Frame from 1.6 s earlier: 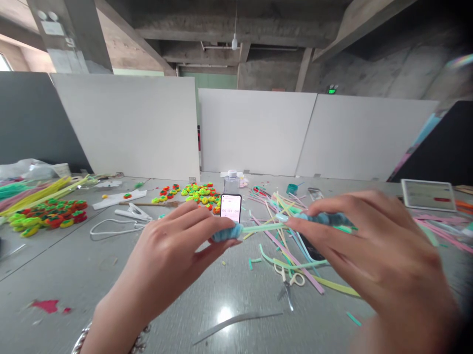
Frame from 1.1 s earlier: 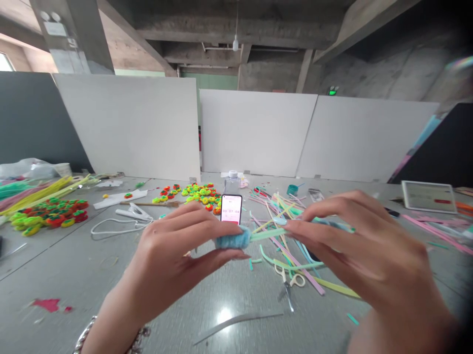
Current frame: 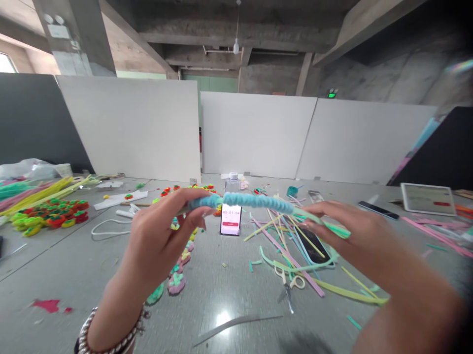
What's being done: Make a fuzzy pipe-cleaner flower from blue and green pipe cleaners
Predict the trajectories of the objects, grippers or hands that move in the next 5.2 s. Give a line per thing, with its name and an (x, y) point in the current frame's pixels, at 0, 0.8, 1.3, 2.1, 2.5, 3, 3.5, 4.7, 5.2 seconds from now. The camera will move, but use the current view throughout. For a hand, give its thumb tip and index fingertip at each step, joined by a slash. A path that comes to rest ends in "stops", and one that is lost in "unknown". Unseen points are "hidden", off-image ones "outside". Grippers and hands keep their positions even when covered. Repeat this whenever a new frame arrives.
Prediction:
green pipe cleaner wrapped with fuzzy blue coils: (240, 200) (243, 259) (250, 239) (283, 220) (282, 197) (268, 201) (252, 191) (234, 204) (249, 217)
left hand: (204, 208)/(208, 201) (246, 229)/(253, 243) (258, 236)/(253, 264) (245, 231)/(245, 250) (257, 265)/(250, 218) (230, 225)/(233, 239) (238, 231)/(249, 244) (249, 213)/(264, 217) (251, 223)/(258, 238)
right hand: (307, 222)/(301, 215) (283, 224)/(276, 233) (295, 213)/(275, 214) (355, 202)/(349, 217) (349, 196)/(341, 210) (352, 199)/(344, 215) (303, 209)/(322, 168) (251, 241)/(250, 258) (253, 250)/(256, 250)

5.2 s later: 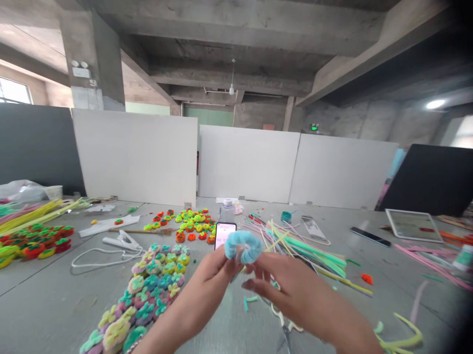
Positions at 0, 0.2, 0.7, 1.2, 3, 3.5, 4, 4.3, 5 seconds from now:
green pipe cleaner wrapped with fuzzy blue coils: (242, 247) (251, 264) (254, 271) (254, 275) (251, 266) (249, 267) (248, 266) stops
left hand: (243, 253)/(251, 269) (238, 269)/(243, 293) (241, 288)/(244, 302) (246, 287)/(249, 308) unknown
right hand: (246, 282)/(249, 282) (256, 285)/(256, 227) (253, 274)/(248, 254) (259, 268)/(257, 271) (258, 265)/(246, 264) (259, 266)/(244, 264) (260, 264)/(241, 260) (261, 262)/(241, 260) (261, 261)/(243, 262)

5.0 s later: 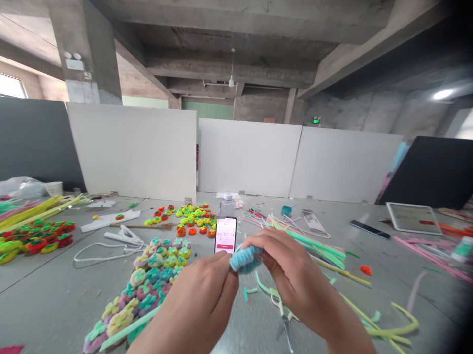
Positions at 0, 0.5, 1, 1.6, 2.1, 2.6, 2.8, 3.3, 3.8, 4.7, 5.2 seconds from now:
green pipe cleaner wrapped with fuzzy blue coils: (246, 260) (247, 257) (251, 276) (259, 270) (264, 268) (271, 271) (275, 272) (279, 268) (280, 263) (223, 216) (230, 226)
left hand: (235, 267)/(243, 288) (234, 268)/(240, 288) (233, 282)/(234, 309) (245, 275)/(238, 308) (240, 269)/(234, 294) (247, 270)/(231, 299) (247, 270)/(231, 301) (244, 268)/(229, 298) (255, 282)/(247, 313) (233, 236)/(246, 227) (250, 250)/(256, 270)
right hand: (261, 254)/(243, 256) (261, 256)/(241, 245) (239, 299)/(229, 268) (248, 288)/(241, 266) (245, 281)/(241, 261) (254, 285)/(256, 269) (258, 284)/(264, 272) (269, 281)/(278, 269) (273, 278)/(269, 262) (247, 254)/(239, 253) (243, 250)/(241, 273)

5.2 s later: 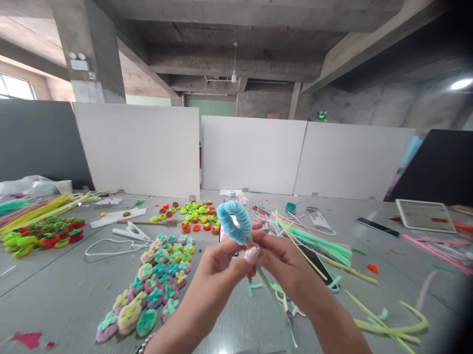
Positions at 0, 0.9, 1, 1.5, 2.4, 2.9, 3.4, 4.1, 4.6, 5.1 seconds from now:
green pipe cleaner wrapped with fuzzy blue coils: (234, 222) (220, 226) (218, 228) (216, 226) (255, 269) (252, 267) (252, 269) (251, 270) (252, 269) (255, 275)
left hand: (254, 246)/(260, 266) (236, 233)/(246, 239) (233, 233)/(242, 236) (228, 229)/(240, 237) (246, 282)/(248, 319) (239, 282)/(235, 316) (238, 279)/(229, 312) (236, 279)/(229, 310) (237, 277)/(229, 305) (237, 282)/(231, 313)
right hand: (248, 246)/(245, 268) (237, 259)/(236, 281) (236, 263)/(234, 284) (234, 266)/(236, 276) (240, 280)/(249, 274) (240, 282)/(243, 273) (241, 278)/(247, 276) (234, 286)/(235, 271) (238, 272)/(245, 272) (240, 281)/(247, 279)

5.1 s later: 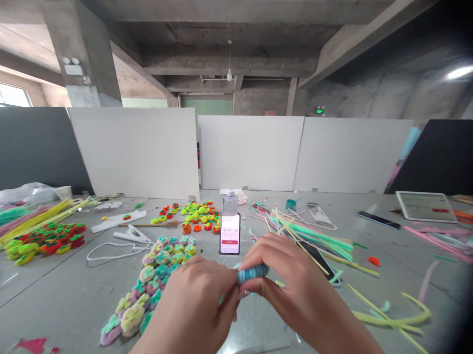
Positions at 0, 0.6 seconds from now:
green pipe cleaner wrapped with fuzzy blue coils: (253, 273) (240, 268)
right hand: (237, 280)/(245, 278) (243, 273)/(241, 257)

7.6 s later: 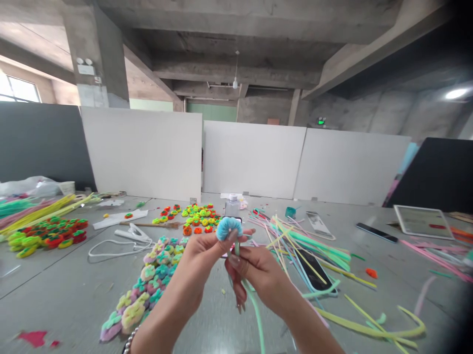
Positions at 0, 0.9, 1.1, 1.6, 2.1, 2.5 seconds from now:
green pipe cleaner wrapped with fuzzy blue coils: (229, 230) (238, 235) (238, 234) (244, 241) (240, 249) (237, 250)
left hand: (239, 232)/(251, 250) (240, 238)/(236, 252) (241, 234)/(239, 246) (252, 240)/(247, 250) (260, 254)/(245, 247) (261, 256)/(247, 269)
right hand: (228, 256)/(235, 282) (239, 249)/(251, 283) (242, 249)/(249, 283) (247, 258)/(270, 286) (248, 268)/(267, 291) (249, 270)/(259, 296)

